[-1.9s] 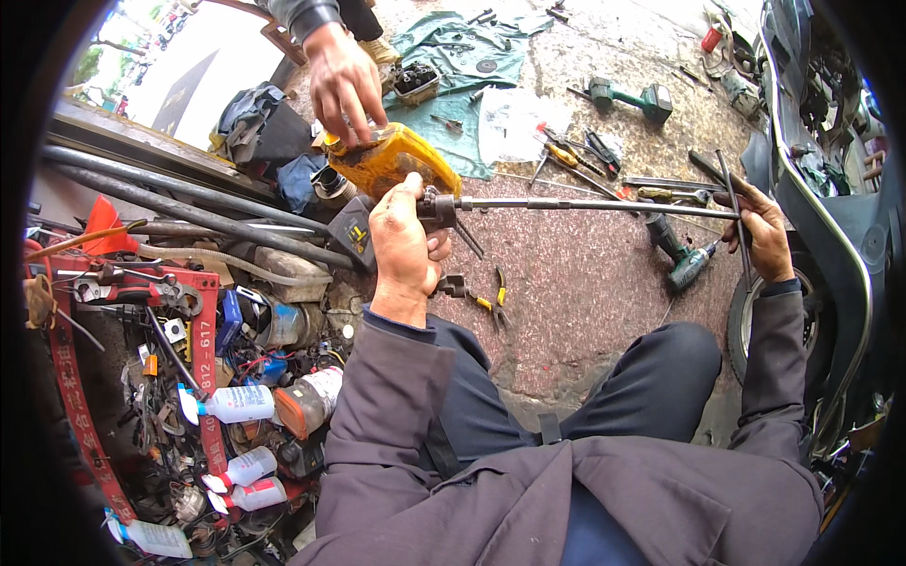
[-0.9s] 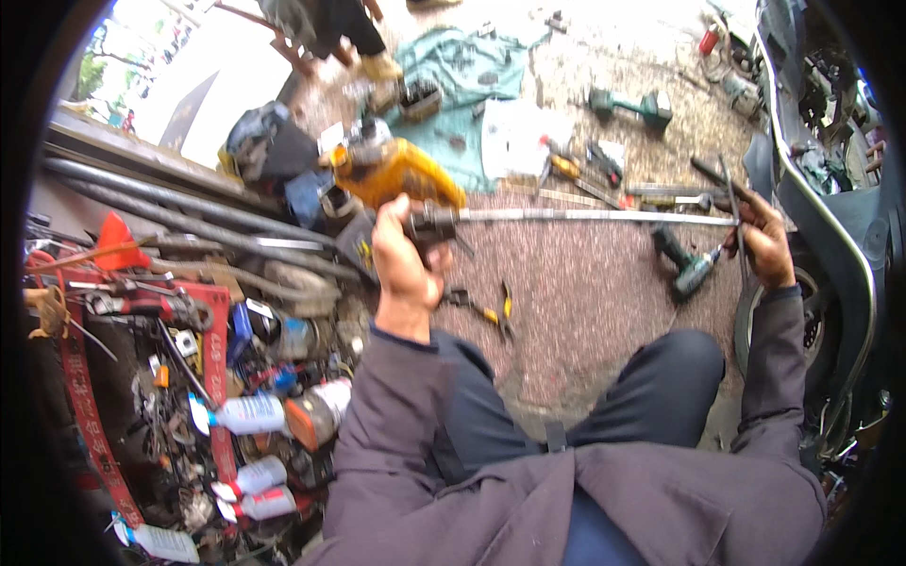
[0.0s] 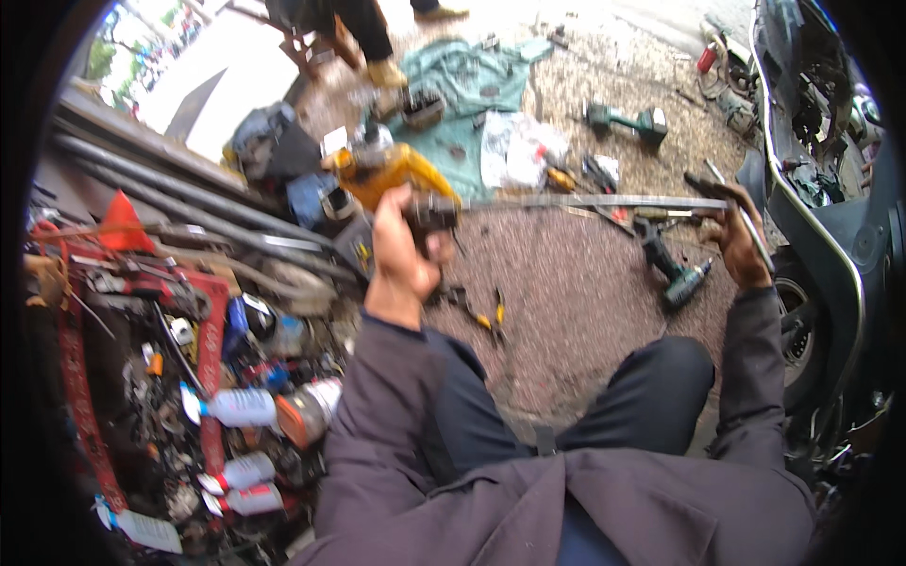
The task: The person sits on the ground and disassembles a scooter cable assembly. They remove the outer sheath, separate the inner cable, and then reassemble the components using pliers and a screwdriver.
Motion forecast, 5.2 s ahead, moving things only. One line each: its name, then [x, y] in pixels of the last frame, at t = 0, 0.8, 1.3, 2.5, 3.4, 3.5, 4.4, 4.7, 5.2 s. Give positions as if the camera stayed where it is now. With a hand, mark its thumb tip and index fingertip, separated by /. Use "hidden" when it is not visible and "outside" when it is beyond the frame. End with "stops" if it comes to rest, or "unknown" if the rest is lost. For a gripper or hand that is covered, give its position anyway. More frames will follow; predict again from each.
long T-handle socket wrench: [602, 201] [591, 184] [585, 191] [597, 204] [590, 211] [590, 214] [588, 211] stops
left hand: [406, 187]/[430, 197] [411, 194]/[416, 206] stops
right hand: [729, 197]/[718, 178] [711, 144]/[689, 163] [692, 155]/[691, 183] [716, 201]/[705, 179] [684, 195]/[702, 200] [680, 201]/[696, 209] [723, 189]/[710, 211] [706, 191]/[706, 214] [679, 196]/[691, 213]

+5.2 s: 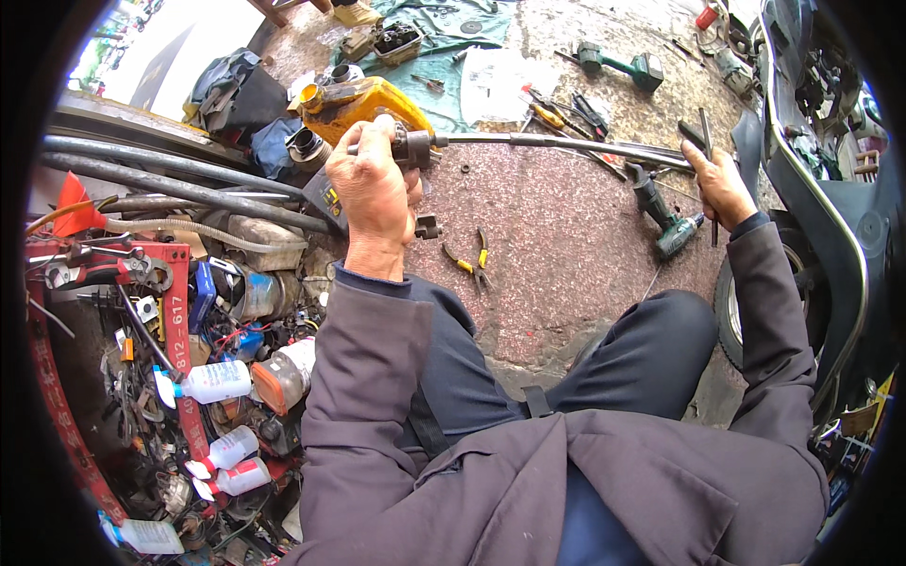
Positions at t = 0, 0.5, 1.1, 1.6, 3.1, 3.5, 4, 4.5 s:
long T-handle socket wrench: [580, 146] [587, 147] [594, 132] [592, 135] [621, 127] [588, 115] [551, 115] [547, 114]
dark metal scooter part with spring: [412, 149] [428, 152] [407, 149] [416, 149] [413, 123] [377, 142] [362, 143] [377, 140]
left hand: [379, 119]/[389, 137] [393, 120]/[403, 139] [380, 121]/[390, 133] [390, 123]/[396, 137] [391, 78]/[395, 98] [346, 108]/[357, 128] [329, 112]/[344, 120] [347, 109]/[356, 127]
right hand: [686, 141]/[695, 161] [686, 142]/[691, 155] [745, 160]/[739, 127] [745, 144]/[726, 146] [757, 133]/[753, 149] [740, 89]/[747, 121] [683, 80]/[686, 97] [668, 78]/[689, 85]

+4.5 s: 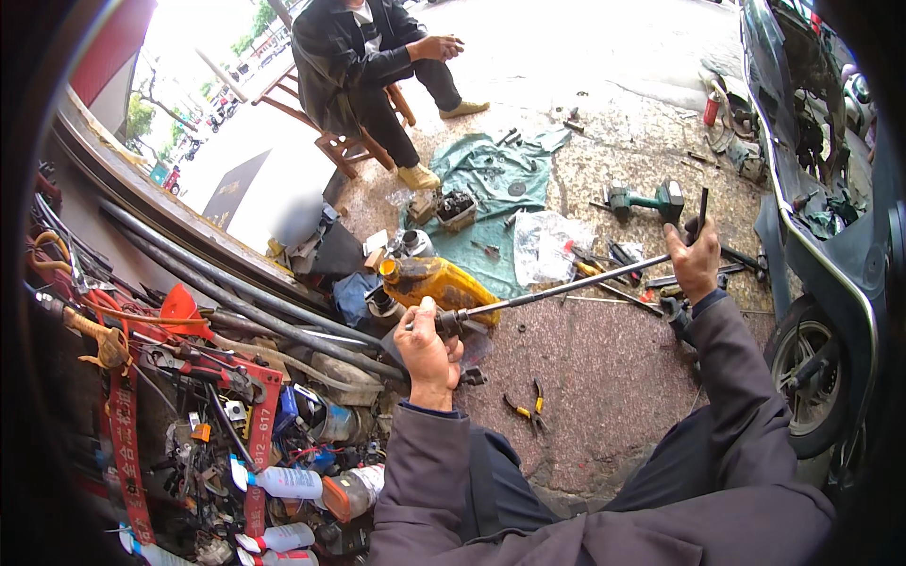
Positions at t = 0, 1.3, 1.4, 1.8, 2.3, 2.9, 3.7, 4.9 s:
long T-handle socket wrench: [578, 284] [589, 279] [584, 275] [574, 266] [580, 273] [581, 282] [583, 283] [588, 278]
left hand: [424, 301]/[431, 315] [427, 292]/[434, 301] [426, 292]/[433, 301] [422, 291]/[433, 297] [424, 295]/[433, 304] [426, 297]/[433, 304] [430, 295]/[436, 306] [428, 295]/[447, 301]
right hand: [670, 226]/[689, 224] [705, 252]/[686, 230] [704, 256]/[686, 223] [682, 229]/[667, 220] [689, 229]/[691, 239] [678, 235]/[679, 245] [664, 238]/[680, 253] [674, 243]/[675, 251]

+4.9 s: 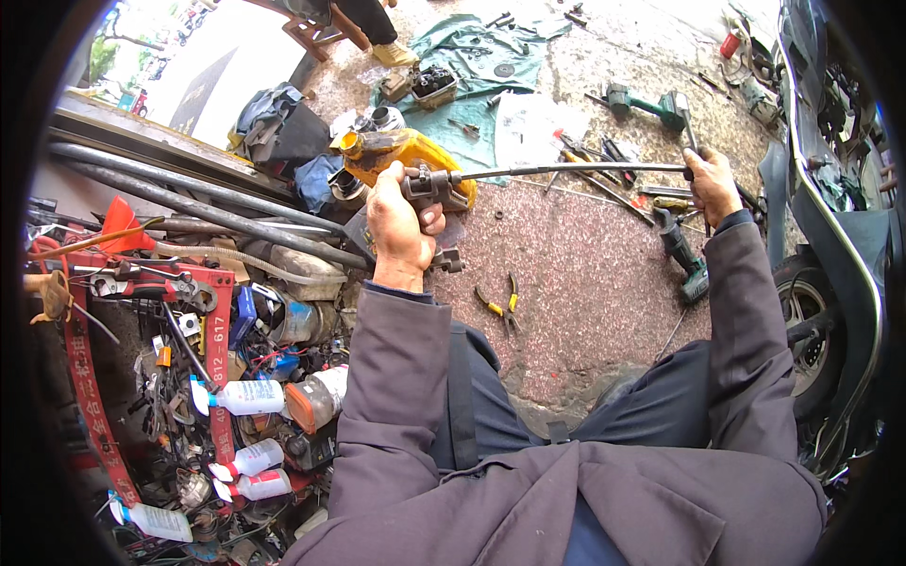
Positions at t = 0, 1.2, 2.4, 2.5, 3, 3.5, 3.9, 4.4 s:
long T-handle socket wrench: [580, 167] [629, 139] [654, 133] [657, 135] [599, 175] [596, 187] [610, 176] [648, 147]
dark metal scooter part with spring: [426, 187] [458, 188] [492, 171] [496, 170] [526, 173] [513, 170] [520, 174] [554, 213]
small dark metal socket: hidden [638, 160] [666, 142] [669, 143] [567, 164] [575, 162] [597, 133] [672, 138]
left hand: [389, 165]/[412, 173] [430, 159]/[456, 167] [465, 149]/[488, 153] [471, 151]/[490, 150] [503, 161]/[515, 151] [491, 150]/[508, 154] [501, 155]/[514, 154] [569, 217]/[566, 208]
right hand: [684, 150]/[683, 159] [659, 116]/[635, 121] [685, 119]/[669, 123] [688, 118]/[674, 123] [579, 147]/[574, 167] [579, 150]/[576, 166] [614, 121]/[593, 132] [691, 112]/[674, 113]

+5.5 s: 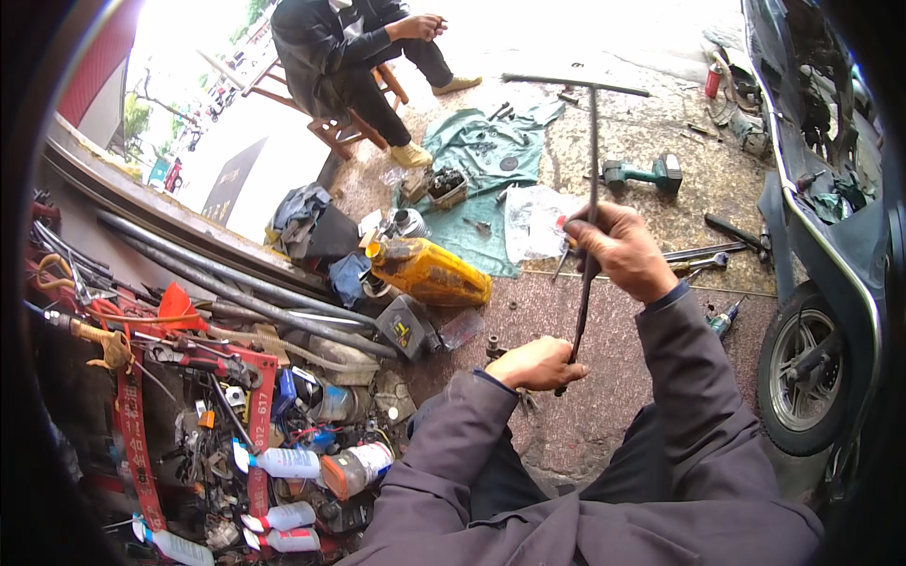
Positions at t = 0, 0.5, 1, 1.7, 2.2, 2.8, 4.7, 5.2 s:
long T-handle socket wrench: [592, 226] [591, 223] [640, 275] [625, 248] [600, 243] [590, 228] [614, 226] [583, 221]
dark metal scooter part with spring: [558, 379] [559, 376] [552, 364] [538, 350] [525, 373] [536, 359] [561, 366] [558, 364]
small dark metal socket: [583, 221] [574, 204] hidden hidden [588, 244] [585, 231] [601, 230] hidden
left hand: [584, 370]/[565, 372] [586, 368]/[572, 369] [555, 367]/[548, 356] [546, 356]/[535, 351] [552, 365]/[534, 360] [552, 358]/[531, 353] [582, 363]/[563, 360] [574, 363]/[560, 369]
right hand: [572, 224]/[572, 232] [599, 205]/[579, 167] [714, 153]/[708, 174] [699, 145]/[667, 142] [580, 255]/[569, 239] [573, 248]/[577, 235] [592, 251]/[591, 242] [570, 265]/[563, 248]

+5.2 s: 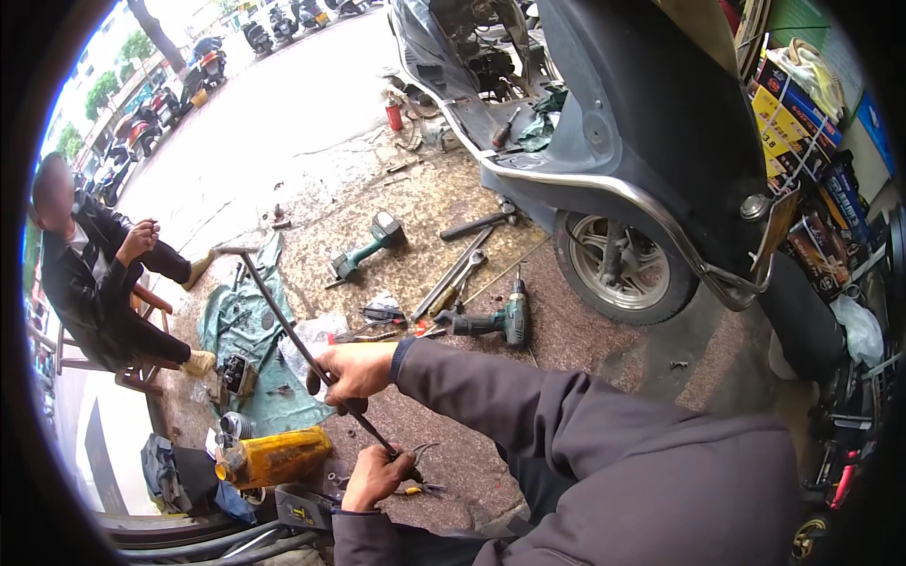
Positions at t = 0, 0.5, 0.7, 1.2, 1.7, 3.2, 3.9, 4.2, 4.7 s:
long T-handle socket wrench: [314, 361] [315, 352] [307, 352] [310, 343] [298, 346] [295, 390] [261, 396] [296, 336] [387, 261]
dark metal scooter part with spring: [401, 464] [407, 460] [405, 462] [403, 460] [396, 453] [327, 456] [295, 460] [300, 454] [305, 454]
small dark metal socket: hidden hidden hidden hidden hidden [328, 430] [310, 431] [319, 367] hidden
left hand: [410, 455]/[408, 465] [417, 451]/[417, 459] [414, 452]/[413, 461] [411, 448]/[410, 457] [409, 446]/[408, 454] [293, 448]/[316, 441] [265, 455]/[285, 448] [267, 452]/[284, 444] [274, 449]/[290, 440]
right hand: [330, 401]/[318, 391] [330, 394]/[329, 383] [327, 400]/[326, 385] [330, 397]/[328, 386] [330, 417]/[331, 409] [321, 438]/[324, 436] [310, 447]/[303, 428] [312, 384]/[317, 384] [370, 277]/[374, 281]

